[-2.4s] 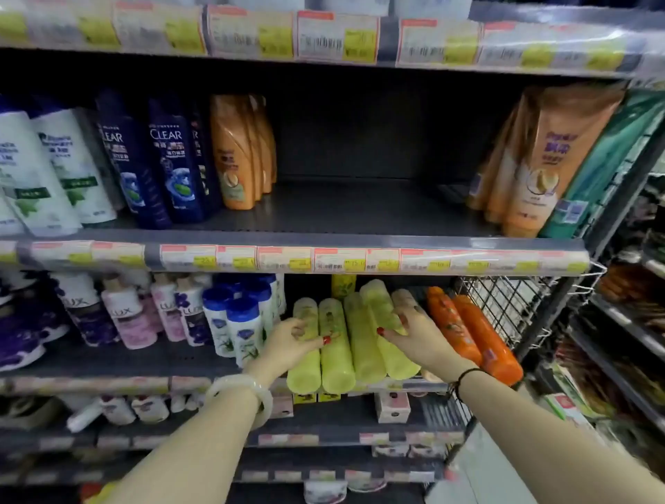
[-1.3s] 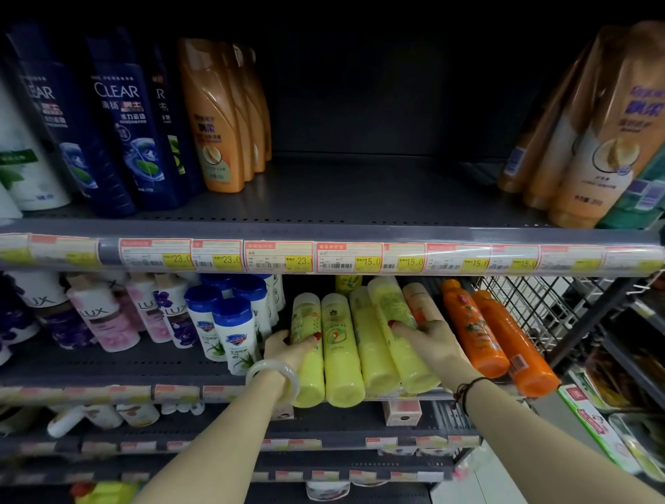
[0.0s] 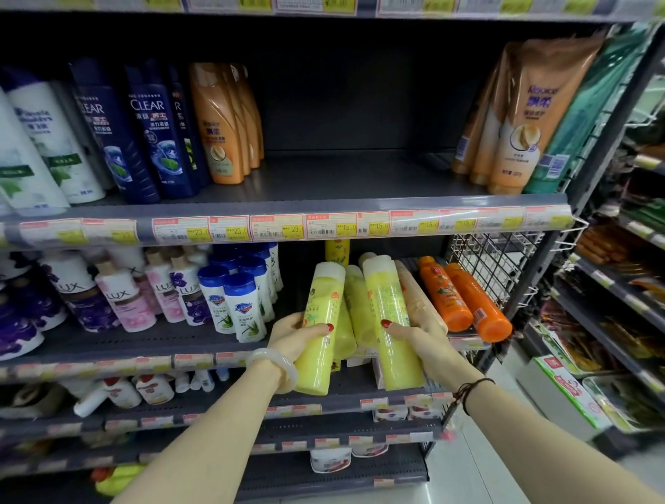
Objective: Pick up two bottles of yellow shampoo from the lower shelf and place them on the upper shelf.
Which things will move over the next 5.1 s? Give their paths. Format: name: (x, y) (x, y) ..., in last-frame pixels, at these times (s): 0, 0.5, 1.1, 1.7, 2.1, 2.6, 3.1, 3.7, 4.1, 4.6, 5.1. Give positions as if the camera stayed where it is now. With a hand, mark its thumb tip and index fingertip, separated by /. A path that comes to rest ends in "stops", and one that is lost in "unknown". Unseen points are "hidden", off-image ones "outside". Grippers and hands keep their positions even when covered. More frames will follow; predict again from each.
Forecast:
yellow shampoo bottle: (321, 328) (320, 342) (337, 249) (334, 102) (327, 121) (332, 120) (334, 122) (338, 124) (308, 125) (288, 124) (288, 122)
yellow shampoo bottle: (393, 323) (386, 343) (392, 251) (394, 105) (385, 105) (392, 117) (390, 116) (400, 120) (354, 121) (330, 120) (329, 119)
left hand: (333, 330)/(322, 319) (337, 357)/(320, 314) (355, 266)/(334, 204) (347, 137)/(333, 64) (339, 158)/(325, 85) (346, 157)/(326, 89) (348, 158)/(326, 96) (354, 141)/(328, 96) (325, 137)/(293, 101) (303, 136)/(277, 110) (293, 146)/(271, 122)
right hand: (377, 328)/(386, 317) (376, 357)/(382, 317) (383, 275)/(384, 228) (373, 144)/(386, 99) (367, 149)/(377, 98) (373, 162)/(387, 110) (365, 162)/(380, 110) (378, 138)/(393, 108) (341, 144)/(351, 118) (319, 140)/(328, 116) (332, 145)/(340, 134)

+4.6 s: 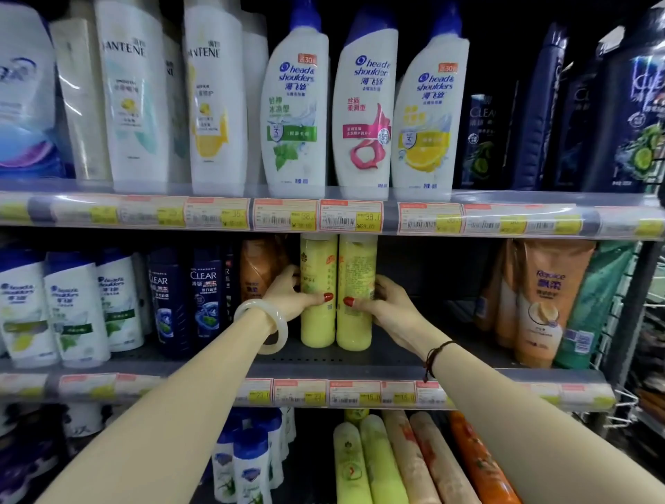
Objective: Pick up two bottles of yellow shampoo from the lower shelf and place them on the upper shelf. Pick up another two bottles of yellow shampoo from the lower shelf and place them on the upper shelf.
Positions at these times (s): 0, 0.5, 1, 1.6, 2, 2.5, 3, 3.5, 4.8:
yellow shampoo bottle: (351, 471) (351, 471) (351, 471) (351, 471) (351, 471) (350, 487) (344, 491) (346, 483) (342, 457)
yellow shampoo bottle: (382, 464) (382, 464) (382, 464) (382, 464) (382, 464) (385, 477) (380, 480) (382, 479) (393, 470)
left hand: (331, 299)/(309, 270) (321, 307)/(304, 281) (357, 350)/(349, 324) (375, 486)/(366, 461) outside/(345, 480) (363, 488)/(344, 466) (363, 471)/(338, 464) (358, 478)/(342, 465) outside/(338, 426)
right hand: (346, 303)/(354, 280) (357, 310)/(365, 296) (382, 354)/(385, 336) (413, 490)/(416, 471) outside/(406, 492) (378, 475)/(395, 462) (367, 472)/(378, 469) (368, 477)/(383, 470) outside/(379, 441)

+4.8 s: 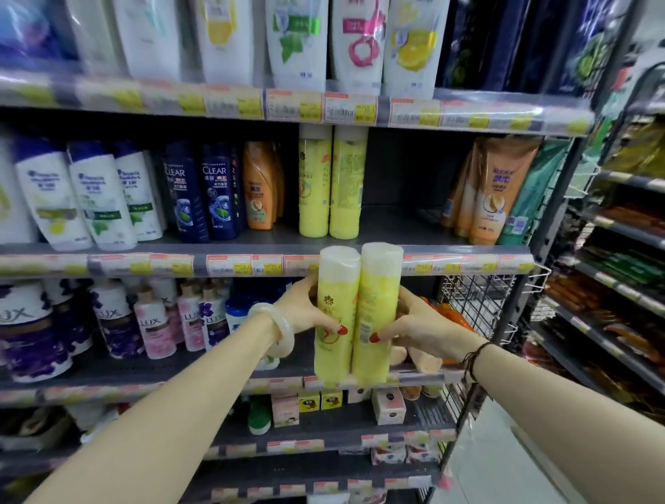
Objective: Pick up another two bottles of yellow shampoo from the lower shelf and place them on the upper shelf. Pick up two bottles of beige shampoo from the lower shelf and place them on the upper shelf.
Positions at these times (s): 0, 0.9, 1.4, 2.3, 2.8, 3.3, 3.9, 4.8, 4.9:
yellow shampoo bottle: (337, 315) (328, 173) (334, 187) (337, 189) (324, 191) (322, 190) (321, 183) stops
yellow shampoo bottle: (376, 313) (372, 174) (373, 188) (383, 191) (359, 192) (358, 191) (358, 184) stops
left hand: (345, 332)/(337, 286) (335, 199)/(329, 148) (340, 209)/(327, 161) (348, 195)/(337, 169) (335, 196)/(313, 162) (331, 206)/(311, 167) (328, 228)/(314, 215) (393, 334)/(386, 321) (396, 333)/(389, 321)
right hand: (377, 342)/(367, 293) (361, 211)/(367, 163) (363, 220)/(369, 181) (367, 208)/(382, 184) (354, 210)/(363, 185) (351, 208)/(361, 187) (369, 233)/(377, 228) (424, 341)/(441, 332) (424, 340)/(440, 331)

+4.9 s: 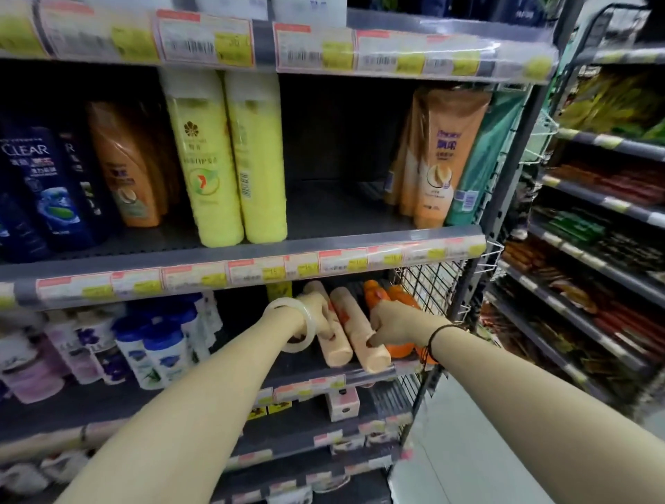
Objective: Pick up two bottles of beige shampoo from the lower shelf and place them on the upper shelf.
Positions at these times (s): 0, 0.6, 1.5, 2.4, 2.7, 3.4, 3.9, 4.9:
beige shampoo bottle: (327, 324) (327, 325) (326, 326) (329, 316) (329, 330) (305, 362) (300, 339) (331, 148)
beige shampoo bottle: (359, 329) (360, 330) (357, 330) (357, 323) (362, 334) (346, 364) (349, 343) (389, 153)
left hand: (334, 339)/(325, 325) (330, 332)/(316, 332) (340, 327)/(311, 316) (336, 328)/(318, 308) (341, 347)/(324, 320) (313, 398)/(307, 338) (308, 381)/(306, 311) (346, 196)/(330, 133)
right hand: (367, 344)/(383, 335) (352, 327)/(364, 320) (350, 326)/(361, 308) (355, 331)/(354, 320) (358, 349)/(356, 337) (347, 396)/(338, 345) (351, 382)/(337, 320) (380, 203)/(388, 136)

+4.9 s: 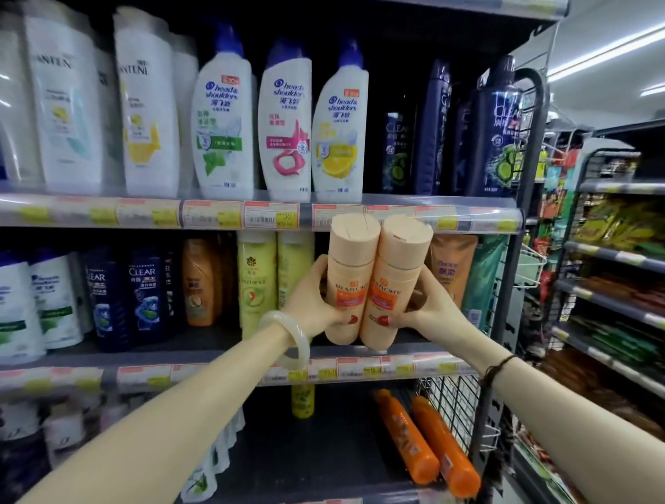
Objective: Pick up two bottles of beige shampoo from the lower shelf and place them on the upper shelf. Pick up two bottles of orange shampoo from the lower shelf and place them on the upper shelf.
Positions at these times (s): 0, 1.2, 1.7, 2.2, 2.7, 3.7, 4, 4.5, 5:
beige shampoo bottle: (348, 279) (388, 278) (363, 278) (348, 284) (346, 286) (347, 289) (346, 289) (346, 283) (346, 283)
beige shampoo bottle: (393, 284) (433, 288) (397, 284) (382, 286) stops
left hand: (359, 315)/(348, 268) (378, 306)/(369, 262) (367, 296)/(347, 260) (358, 296)/(339, 273) (358, 296)/(338, 271) (356, 302)/(345, 279) (354, 305)/(340, 287) (368, 329)/(365, 314) (415, 421)/(411, 406)
right hand: (387, 321)/(391, 272) (410, 308)/(425, 284) (382, 294)/(400, 270) (376, 298)/(382, 268) (380, 302)/(382, 274) (381, 305)/(380, 280) (384, 304)/(385, 289) (400, 331)/(403, 319) (449, 432)/(452, 415)

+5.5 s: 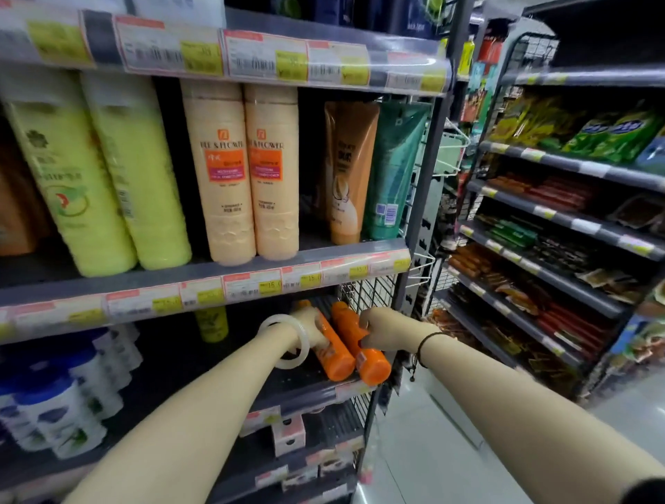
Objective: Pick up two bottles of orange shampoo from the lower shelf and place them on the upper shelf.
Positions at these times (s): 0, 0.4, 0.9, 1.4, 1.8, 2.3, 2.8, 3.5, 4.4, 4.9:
orange shampoo bottle: (325, 341) (327, 341) (322, 342) (316, 343) (319, 344) (317, 343) (310, 361) (302, 372) (49, 299) outside
orange shampoo bottle: (359, 343) (360, 342) (355, 341) (349, 342) (349, 342) (348, 343) (345, 366) (345, 373) (156, 300) outside
left hand: (328, 344)/(321, 339) (334, 346)/(318, 344) (333, 337)/(316, 331) (325, 331)/(305, 338) (326, 332)/(300, 334) (330, 342)/(308, 334) (320, 377)/(302, 345) (309, 409)/(301, 341) outside/(36, 259) outside
right hand: (364, 341)/(366, 331) (355, 340)/(359, 329) (357, 338)/(366, 336) (342, 329)/(358, 338) (342, 331)/(360, 335) (341, 343)/(355, 342) (337, 386)/(344, 363) (336, 409)/(338, 343) (120, 367)/(133, 256) outside

